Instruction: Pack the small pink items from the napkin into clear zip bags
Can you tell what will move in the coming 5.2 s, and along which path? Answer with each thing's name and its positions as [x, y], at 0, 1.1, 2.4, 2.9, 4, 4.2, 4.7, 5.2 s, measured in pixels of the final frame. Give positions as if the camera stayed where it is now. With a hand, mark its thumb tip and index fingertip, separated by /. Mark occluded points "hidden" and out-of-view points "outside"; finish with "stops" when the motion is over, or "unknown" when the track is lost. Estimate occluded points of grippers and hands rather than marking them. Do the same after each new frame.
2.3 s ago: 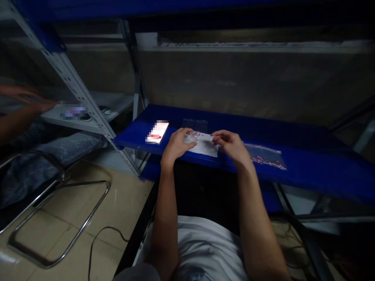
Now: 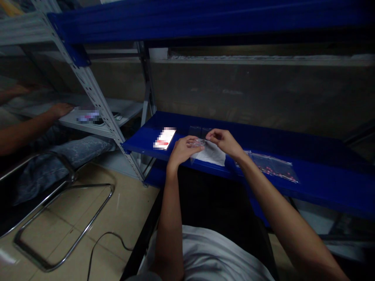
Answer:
clear zip bag: [197, 146] [196, 145] [196, 145] [199, 146] [212, 153] [219, 155] [228, 156] [233, 157]
left hand: [204, 149]/[200, 140] [202, 148]/[198, 139] [202, 148]/[197, 139] [205, 150]/[201, 139] [212, 143]/[209, 143] [214, 150]/[213, 151] [224, 150]/[223, 151] [231, 149]/[230, 151]
right hand: [207, 138]/[206, 139] [206, 143]/[203, 144] [209, 144]/[206, 144] [202, 140]/[200, 142] [218, 146]/[220, 148] [223, 148]/[224, 150] [233, 147]/[233, 148] [235, 147]/[237, 149]

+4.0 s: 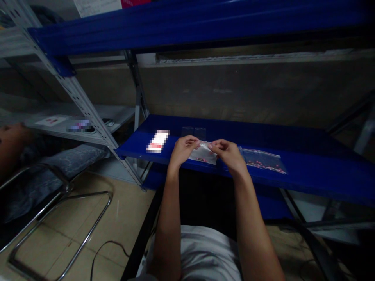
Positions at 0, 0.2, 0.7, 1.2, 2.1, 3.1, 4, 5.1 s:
clear zip bag: [203, 152] [210, 154] [218, 155] [222, 155] [233, 156] [250, 148] [256, 154] [256, 158]
left hand: [201, 143]/[200, 143] [205, 149]/[204, 150] [214, 149]/[213, 150] [220, 147]/[219, 150] [229, 146]/[231, 148] [245, 159]/[242, 146] [250, 154]/[252, 148] [197, 133]/[197, 131]
right hand: [207, 145]/[210, 147] [212, 147]/[214, 149] [221, 145]/[223, 146] [223, 145]/[226, 147] [235, 146]/[234, 148] [253, 148]/[255, 150] [263, 154]/[265, 150] [207, 135]/[205, 132]

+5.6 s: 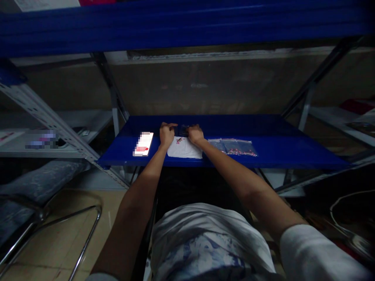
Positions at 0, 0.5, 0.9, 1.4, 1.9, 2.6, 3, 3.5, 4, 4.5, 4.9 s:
clear zip bag: [185, 130] [182, 122] [190, 127] [187, 133] [195, 126] [204, 111] [200, 118] [193, 119] [190, 128] [190, 134] [183, 139]
left hand: [171, 127]/[176, 124] [183, 126]/[182, 125] [186, 133]/[187, 129] [183, 139]/[179, 133] [207, 171]/[207, 172] [225, 211]/[228, 198] [222, 202]/[225, 201] [222, 209]/[227, 204] [192, 137]/[188, 119] [193, 140]/[190, 127] [188, 141]/[187, 128]
right hand: [190, 132]/[188, 132] [188, 128]/[183, 128] [191, 128]/[191, 121] [193, 131]/[195, 131] [205, 129]/[209, 126] [214, 113]/[218, 106] [210, 117]/[212, 111] [203, 118]/[204, 112] [193, 127]/[192, 126] [192, 132]/[192, 133] [185, 134]/[185, 141]

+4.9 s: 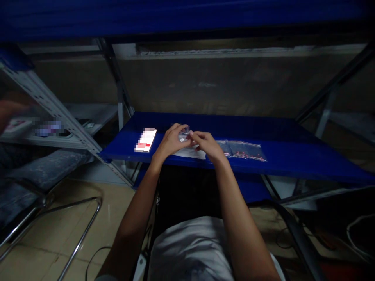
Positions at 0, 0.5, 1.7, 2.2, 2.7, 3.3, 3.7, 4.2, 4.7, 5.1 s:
clear zip bag: [185, 136] [182, 136] [179, 136] [180, 137] [178, 137] [179, 135] [178, 138] [177, 137] stops
left hand: [191, 140]/[191, 126] [186, 139]/[185, 129] [185, 140]/[185, 136] [186, 139]/[184, 134] [183, 137]/[181, 133] [185, 138]/[184, 133] [183, 138]/[181, 134] stops
right hand: [188, 131]/[188, 140] [192, 131]/[189, 129] [182, 131]/[184, 135] [190, 136]/[186, 136] [189, 136]/[186, 137] [182, 129]/[182, 132] [188, 134]/[184, 135] [188, 136]/[185, 137] [184, 131]/[184, 131] [183, 127]/[181, 130]

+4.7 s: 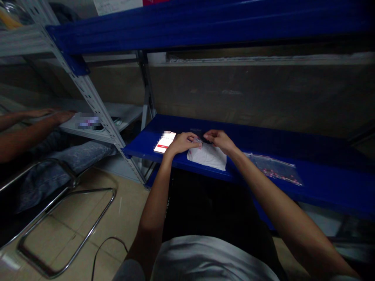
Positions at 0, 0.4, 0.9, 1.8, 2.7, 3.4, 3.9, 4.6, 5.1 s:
clear zip bag: [197, 142] [198, 140] [195, 142] [202, 139] [204, 154] [212, 151] [215, 152] [216, 155] [217, 155]
left hand: [202, 145]/[200, 141] [202, 144]/[201, 139] [200, 143]/[198, 139] [207, 143]/[205, 137] [210, 153]/[216, 142] [211, 141]/[209, 141] [212, 143]/[210, 144] [218, 146]/[215, 147] [218, 148]/[216, 148]
right hand: [204, 137]/[204, 138] [204, 133]/[202, 136] [205, 145]/[202, 145] [205, 136]/[201, 136] [206, 149]/[208, 150] [216, 145]/[219, 144] [217, 145]/[219, 144] [222, 146]/[222, 148] [220, 146]/[221, 148]

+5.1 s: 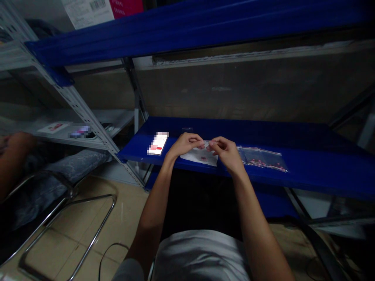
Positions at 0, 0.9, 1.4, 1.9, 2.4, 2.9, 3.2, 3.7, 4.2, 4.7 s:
clear zip bag: [206, 151] [211, 151] [235, 146] [278, 155] [271, 160] stops
clear zip bag: [187, 130] [187, 130] [187, 130] [187, 130] [187, 130] [187, 130] [188, 132] [196, 137] [200, 149] [195, 147]
left hand: [206, 144]/[205, 145] [211, 144]/[211, 144] [234, 146]/[229, 137] [274, 153]/[272, 147] [267, 149]/[266, 142] [185, 132]/[184, 129] [184, 131]/[183, 131] [196, 132]/[199, 130] [198, 146]/[207, 143] [195, 150]/[197, 134]
right hand: [208, 142]/[210, 144] [214, 142]/[217, 146] [237, 145]/[239, 140] [293, 161]/[295, 157] [294, 159]/[292, 158] [195, 134]/[193, 132] [192, 133]/[192, 134] [200, 131]/[201, 127] [203, 145]/[205, 136] [202, 143]/[208, 143]

